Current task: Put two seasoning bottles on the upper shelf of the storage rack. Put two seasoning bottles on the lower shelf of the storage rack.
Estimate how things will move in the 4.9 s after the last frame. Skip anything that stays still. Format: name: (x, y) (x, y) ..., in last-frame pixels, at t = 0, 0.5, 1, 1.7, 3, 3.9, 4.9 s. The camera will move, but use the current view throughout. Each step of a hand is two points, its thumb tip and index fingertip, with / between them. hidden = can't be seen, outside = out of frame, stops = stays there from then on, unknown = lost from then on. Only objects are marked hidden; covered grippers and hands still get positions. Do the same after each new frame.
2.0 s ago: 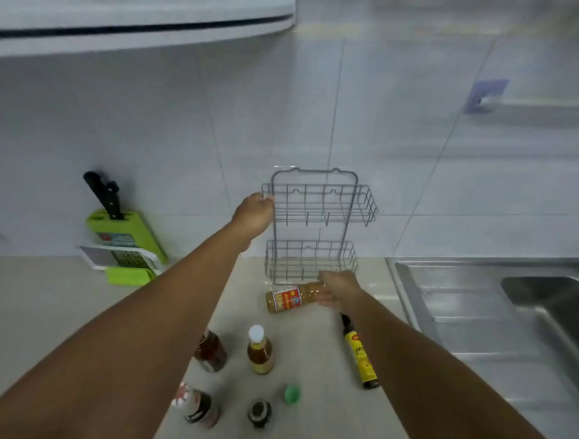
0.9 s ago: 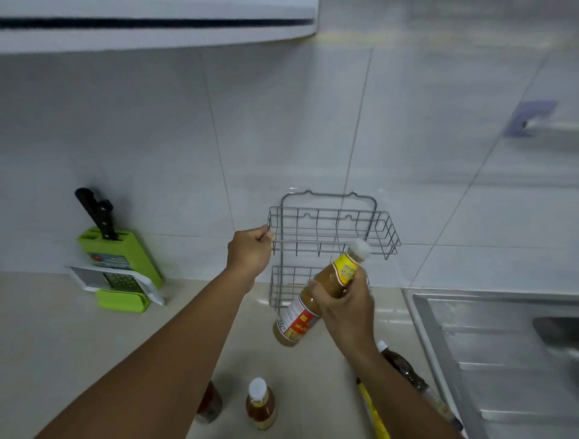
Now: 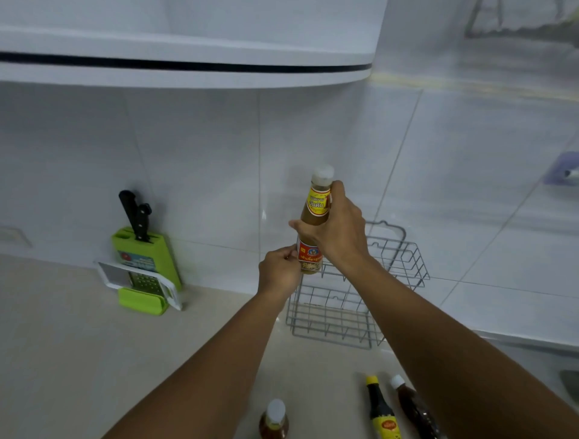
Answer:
yellow-capped Maggi sauce bottle: (383, 415) (383, 415) (383, 415) (393, 437) (358, 228) (345, 240) (343, 236)
white-capped dark brown sauce bottle: (417, 411) (417, 411) (417, 411) (431, 420) (381, 232) (368, 239) (370, 236)
left hand: (292, 249)/(301, 245) (284, 255)/(295, 261) (387, 352)/(381, 359) (403, 428)/(383, 412) (362, 240)/(358, 217) (350, 218)/(351, 207) (184, 390)/(204, 360)
right hand: (291, 221)/(322, 193) (289, 228)/(323, 203) (410, 321)/(406, 313) (420, 426)/(430, 405) (371, 243)/(380, 219) (363, 251)/(372, 224) (206, 416)/(207, 364)

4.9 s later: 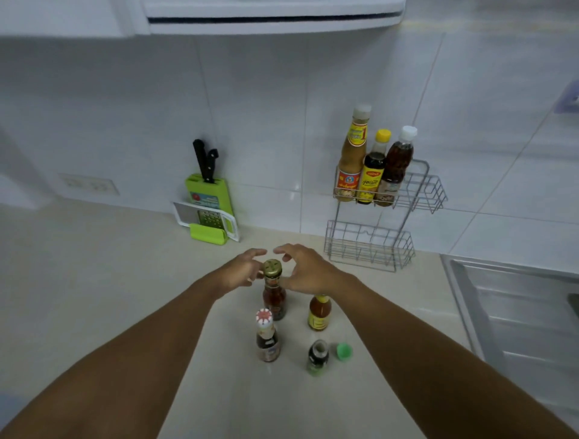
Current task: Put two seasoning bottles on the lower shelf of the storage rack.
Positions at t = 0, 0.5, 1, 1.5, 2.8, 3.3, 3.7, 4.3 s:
gold-capped ketchup bottle: (274, 292) (277, 251) (310, 244) (338, 234) (349, 216) (340, 221) (338, 226) (338, 226)
left hand: (258, 271)/(269, 257) (284, 281)/(281, 258) (315, 263)/(329, 251) (350, 250)/(352, 236) (331, 237)/(324, 206) (268, 280)/(274, 271) (266, 293)/(271, 285) (274, 303)/(282, 295)
right hand: (277, 282)/(273, 255) (273, 240)/(279, 232) (349, 180)/(326, 184) (369, 175)/(345, 168) (346, 213)/(352, 205) (332, 221)/(340, 211) (332, 223)/(340, 220) (338, 229)/(349, 215)

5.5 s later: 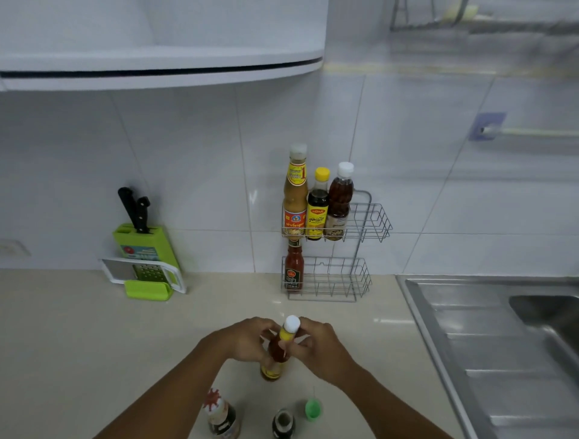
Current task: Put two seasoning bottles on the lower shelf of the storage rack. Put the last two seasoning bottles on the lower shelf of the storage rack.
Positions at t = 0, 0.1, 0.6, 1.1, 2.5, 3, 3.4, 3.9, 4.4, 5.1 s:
small white-capped chili sauce bottle with yellow label: (279, 348) (278, 333) (318, 289) (335, 294) (314, 268) stops
small dark bottle with green label: (283, 425) (283, 425) (283, 425) (283, 425) (283, 425) (283, 425) (283, 425) (283, 425) (283, 425) (304, 392)
green bottle cap: (313, 409) (313, 409) (313, 409) (313, 409) (313, 409) (313, 409) (313, 409) (313, 409) (313, 412) (324, 369)
left hand: (278, 368)/(285, 336) (290, 353)/(292, 327) (316, 302)/(315, 278) (344, 314)/(338, 288) (301, 258)/(291, 250) (301, 261)/(289, 249) (302, 262)/(290, 250) (286, 308)/(283, 301) outside/(287, 401) (323, 410)/(323, 396)
right hand: (281, 343)/(282, 334) (284, 324)/(290, 317) (347, 261)/(337, 271) (354, 262)/(352, 277) (304, 265)/(313, 261) (306, 270)/(312, 258) (309, 275)/(314, 261) (321, 367)/(306, 349) (312, 428)/(304, 404) (333, 389)/(318, 356)

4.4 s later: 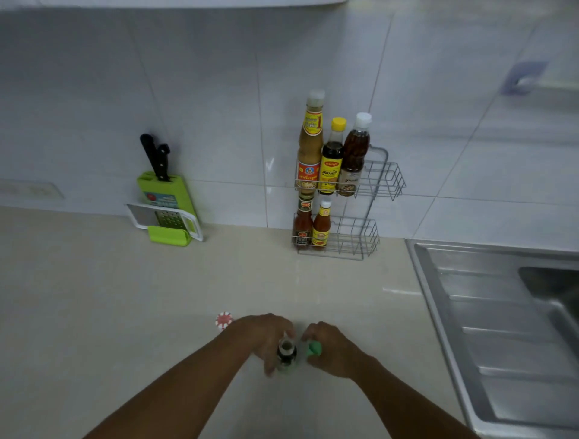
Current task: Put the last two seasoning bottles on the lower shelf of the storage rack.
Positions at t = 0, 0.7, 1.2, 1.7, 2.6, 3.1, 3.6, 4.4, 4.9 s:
small dark bottle with green label: (286, 354) (306, 326) (304, 341) (337, 327) (352, 312) (359, 250) (356, 219) (337, 234) (336, 234)
green bottle cap: (314, 348) (326, 308) (349, 303) (377, 297) (380, 246) (381, 228) (373, 213) (341, 221) (341, 220)
left hand: (270, 374)/(291, 335) (321, 338)/(322, 327) (331, 344)/(346, 341) (365, 327)/(360, 320) (378, 310)/(389, 310) (385, 265)/(366, 240) (297, 242)/(285, 233) (302, 240)/(300, 233) (237, 255)/(250, 245)
right hand: (311, 360)/(306, 341) (331, 321)/(320, 292) (351, 297)/(336, 288) (352, 269)/(383, 294) (369, 250)/(395, 272) (363, 227)/(367, 240) (362, 214)/(367, 214) (334, 230)/(341, 226) (309, 263)/(305, 244)

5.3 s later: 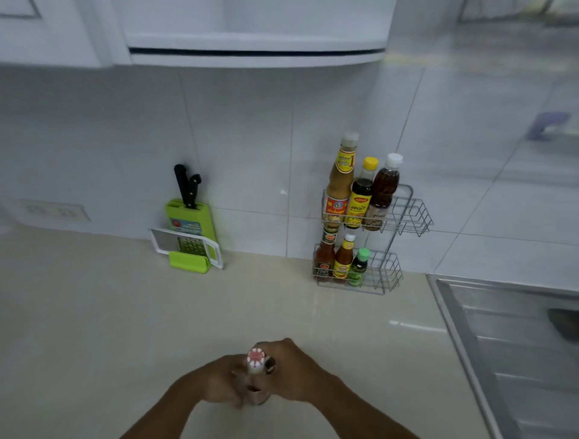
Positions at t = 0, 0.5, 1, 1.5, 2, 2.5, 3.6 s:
dark sauce bottle with red-and-white cap: (257, 377) (324, 322) (359, 307) (386, 279) (414, 254) (391, 251) (382, 257)
left hand: (246, 406)/(259, 371) (327, 347)/(337, 331) (365, 331)/(371, 311) (387, 306)/(373, 272) (335, 281)/(325, 263) (331, 274)/(321, 260) (330, 252)/(323, 238)
right hand: (253, 379)/(254, 368) (355, 268)/(351, 277) (395, 252)/(382, 261) (384, 259)/(385, 266) (408, 253)/(415, 248) (386, 254)/(394, 253) (374, 266)/(381, 257)

